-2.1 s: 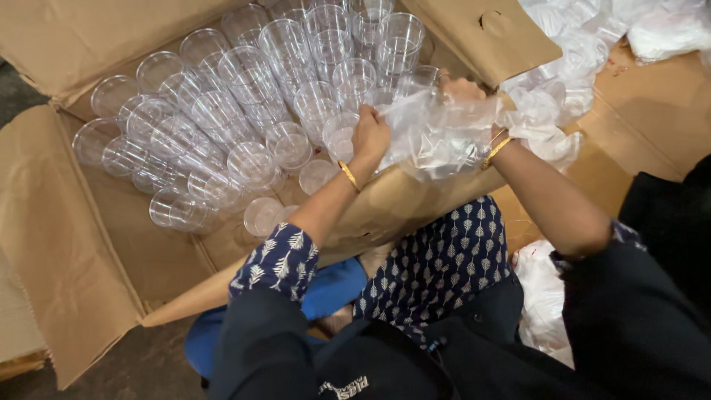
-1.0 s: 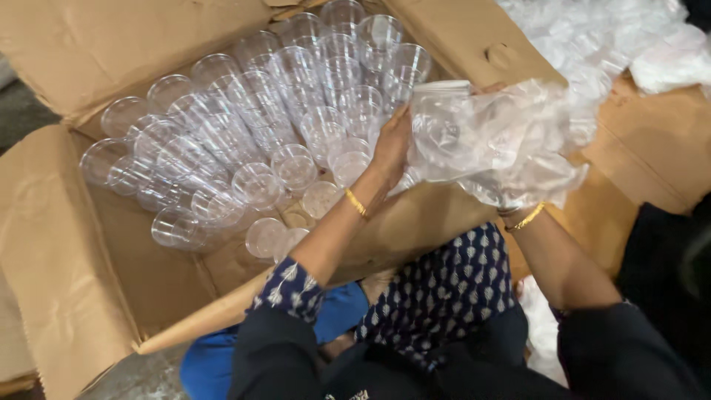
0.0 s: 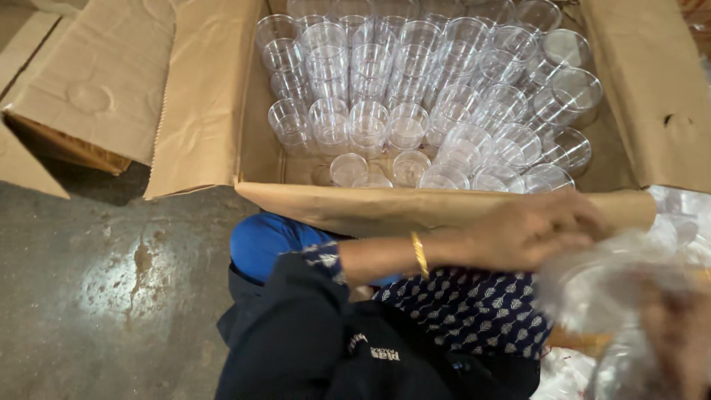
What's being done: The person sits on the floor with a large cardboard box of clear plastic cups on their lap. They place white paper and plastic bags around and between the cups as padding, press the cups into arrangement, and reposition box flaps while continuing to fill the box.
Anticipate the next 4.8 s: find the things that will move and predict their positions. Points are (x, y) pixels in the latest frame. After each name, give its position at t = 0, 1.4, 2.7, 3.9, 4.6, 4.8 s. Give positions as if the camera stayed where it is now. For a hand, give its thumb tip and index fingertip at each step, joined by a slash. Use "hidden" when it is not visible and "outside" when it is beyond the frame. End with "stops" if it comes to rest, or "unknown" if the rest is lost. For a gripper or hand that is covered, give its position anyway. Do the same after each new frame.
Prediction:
large cardboard box: (428, 106) (406, 109) (448, 109) (415, 101) (431, 93) (441, 97)
thin clear plastic bag: (633, 361) (589, 258) (563, 259) (569, 242) (564, 238) (560, 238)
clear plastic cup: hidden (283, 54) (571, 158) (589, 131) stops
clear plastic cup: hidden (365, 122) (365, 122) (369, 119) (529, 89) (522, 91)
left hand: (578, 244)/(587, 228) (291, 76)/(270, 21) (539, 190)/(578, 169) (395, 133)/(385, 90) (507, 119)/(518, 82) (421, 134)/(427, 113)
right hand: (640, 287)/(640, 278) (564, 169)/(572, 174) (588, 172)/(586, 178) (591, 166)/(592, 173) (590, 161)/(588, 169) (586, 162)/(584, 170)

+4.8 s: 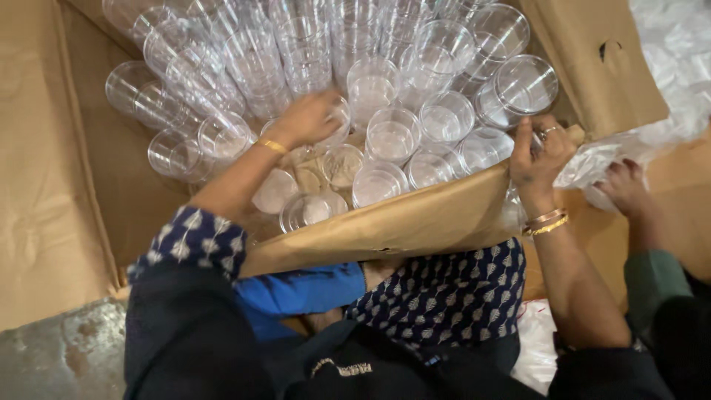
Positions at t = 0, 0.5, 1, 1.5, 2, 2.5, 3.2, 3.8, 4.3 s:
large cardboard box: (317, 139) (308, 124) (303, 116) (299, 140) (304, 132) (315, 124) (319, 127) (313, 128) (307, 130)
thin clear plastic bag: (514, 211) (495, 222) (489, 218) (500, 235) (505, 218) (509, 202) (505, 212) (511, 208) (514, 201)
clear plastic cup: (328, 120) (320, 125) (378, 98) (460, 108) stops
clear plastic cup: (282, 142) (282, 142) (282, 142) (282, 142) (280, 141) (285, 141) (404, 122) (386, 132) (386, 132)
left hand: (341, 122)/(341, 94) (322, 149)/(315, 107) (368, 127)/(355, 61) (433, 139)/(456, 100) (306, 173)/(302, 133) (311, 164)/(292, 123) (410, 156)/(413, 105) (344, 187)/(358, 144) (341, 187)/(350, 158)
right hand: (525, 119)/(525, 128) (493, 131)/(497, 134) (486, 129)/(490, 132) (504, 129)/(506, 134) (517, 125)/(517, 134) (525, 116)/(525, 125) (527, 115)/(526, 126) (532, 116)/(529, 120) (532, 114)/(534, 117)

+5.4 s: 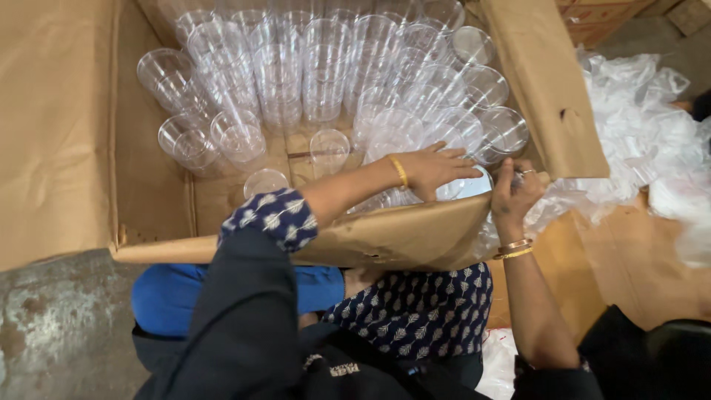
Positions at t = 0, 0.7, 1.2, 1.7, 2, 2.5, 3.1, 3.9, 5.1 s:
large cardboard box: (311, 133) (306, 147) stops
thin clear plastic bag: (489, 236) (437, 274) (423, 291) (429, 272) (403, 268) (414, 336) (412, 328) (396, 320) (411, 322)
thin clear plastic bag: hidden (485, 271) (483, 304) (494, 304) outside (473, 325) (492, 340) (494, 336) (525, 292)
clear plastic cup: (428, 167) (430, 183) stops
left hand: (432, 207)/(486, 172) (409, 255)/(408, 250) (397, 279)/(396, 274) (405, 303)/(407, 279) (384, 285)/(379, 271) (391, 330)/(394, 315) (395, 330)/(390, 312) (360, 318)/(359, 312) (359, 306)/(363, 300)
right hand: (508, 162)/(507, 169) (458, 249)/(466, 235) (418, 287)/(422, 273) (416, 287)/(428, 285) outside (419, 316)/(434, 282) (423, 286)/(420, 288) (432, 295)/(421, 297) (477, 345)/(491, 341)

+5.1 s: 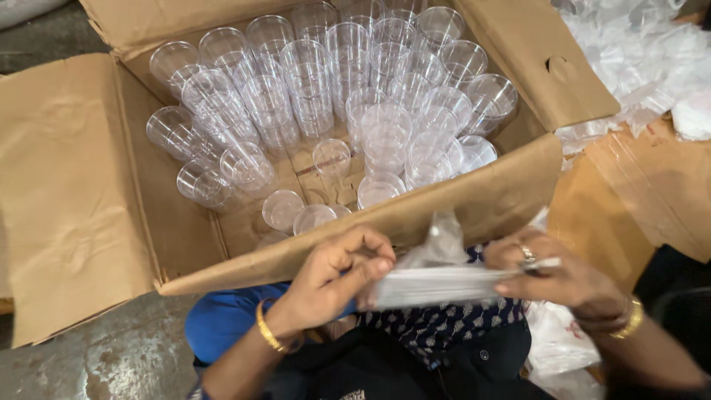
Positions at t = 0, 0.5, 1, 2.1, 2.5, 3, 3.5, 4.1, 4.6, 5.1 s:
thin clear plastic bag: (435, 276) (381, 134) (426, 284) (394, 118) (389, 166) (395, 143) (480, 220) (575, 187) hidden hidden
thin clear plastic bag: (535, 228) (509, 135) (543, 179) (510, 107) (501, 147) (498, 129) (650, 216) (650, 206) (493, 221) (451, 216)
clear plastic cup: (386, 128) (386, 128) (386, 128) (385, 145) (385, 150) (386, 150) (465, 229) (570, 190) hidden hidden
left hand: (384, 266)/(387, 263) (353, 123)/(345, 117) (352, 155)/(361, 162) (364, 89)/(364, 89) (368, 132)/(360, 134) (355, 124)/(375, 109) (411, 252)/(426, 216) (399, 253)/(404, 232) (448, 265)/(436, 212) (426, 257)/(412, 235)
right hand: (503, 285)/(516, 280) (419, 122)/(420, 116) (444, 155)/(433, 133) (415, 85)/(409, 82) (420, 137)/(422, 135) (431, 103)/(432, 106) (539, 186)/(529, 183) (597, 179)/(614, 163) (497, 230)/(511, 182) (455, 231)/(466, 204)

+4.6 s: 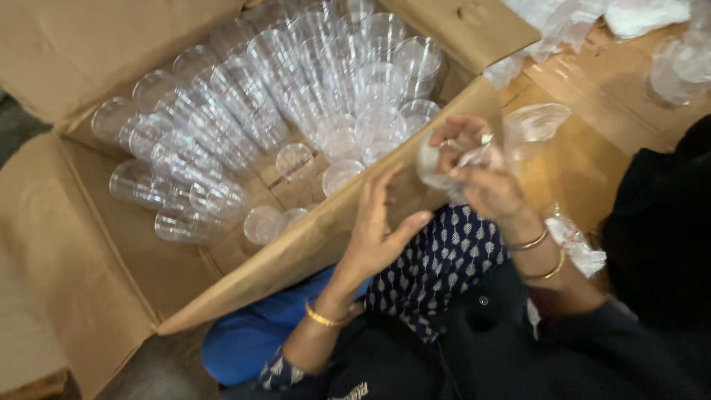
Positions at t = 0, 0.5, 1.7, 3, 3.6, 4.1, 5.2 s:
thin clear plastic bag: (450, 164) (410, 171) (422, 177) (403, 209) (395, 245) (405, 263) (378, 163)
clear plastic cup: (380, 128) (380, 128) (380, 128) (380, 128) (380, 128) (380, 128) (366, 145)
left hand: (421, 219)/(395, 173) (396, 217)/(376, 201) (391, 211)/(389, 208) (359, 232)/(360, 236) (364, 238)/(362, 231) (361, 281)/(360, 269) (356, 137)/(360, 138)
right hand: (456, 171)/(454, 122) (418, 185)/(421, 156) (409, 197)/(427, 163) (401, 214)/(399, 219) (427, 204)/(419, 214) (435, 260)/(472, 235) (391, 128)/(393, 124)

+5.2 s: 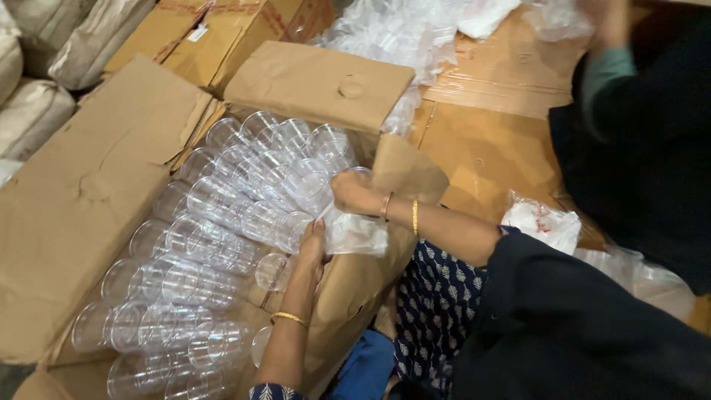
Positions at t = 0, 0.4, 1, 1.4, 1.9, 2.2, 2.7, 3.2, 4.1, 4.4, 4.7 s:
large cardboard box: (233, 261) (233, 261) (233, 261) (233, 261) (233, 261) (233, 261) (233, 261) (247, 301) (287, 257) (291, 250) (283, 237)
thin clear plastic bag: (350, 231) (331, 229) (329, 259) (432, 341) (449, 133) (516, 54) hidden hidden hidden hidden hidden
clear plastic cup: (331, 222) (320, 228) (315, 237) (431, 352) (449, 141) (515, 59) hidden hidden hidden hidden hidden
left hand: (319, 220)/(324, 217) (303, 220)/(289, 218) (280, 251)/(294, 222) (388, 324)/(420, 282) (356, 312)/(352, 293) (315, 375)/(313, 361) outside outside outside outside outside
right hand: (345, 196)/(345, 192) (331, 196)/(336, 191) (350, 229)/(346, 224) (361, 249)/(355, 245) (448, 86)/(451, 81) (433, 162)/(434, 142) (473, 308)/(462, 275) (397, 247)/(382, 215) (348, 263)/(341, 234) (324, 316)/(286, 276) (313, 306)/(293, 268)

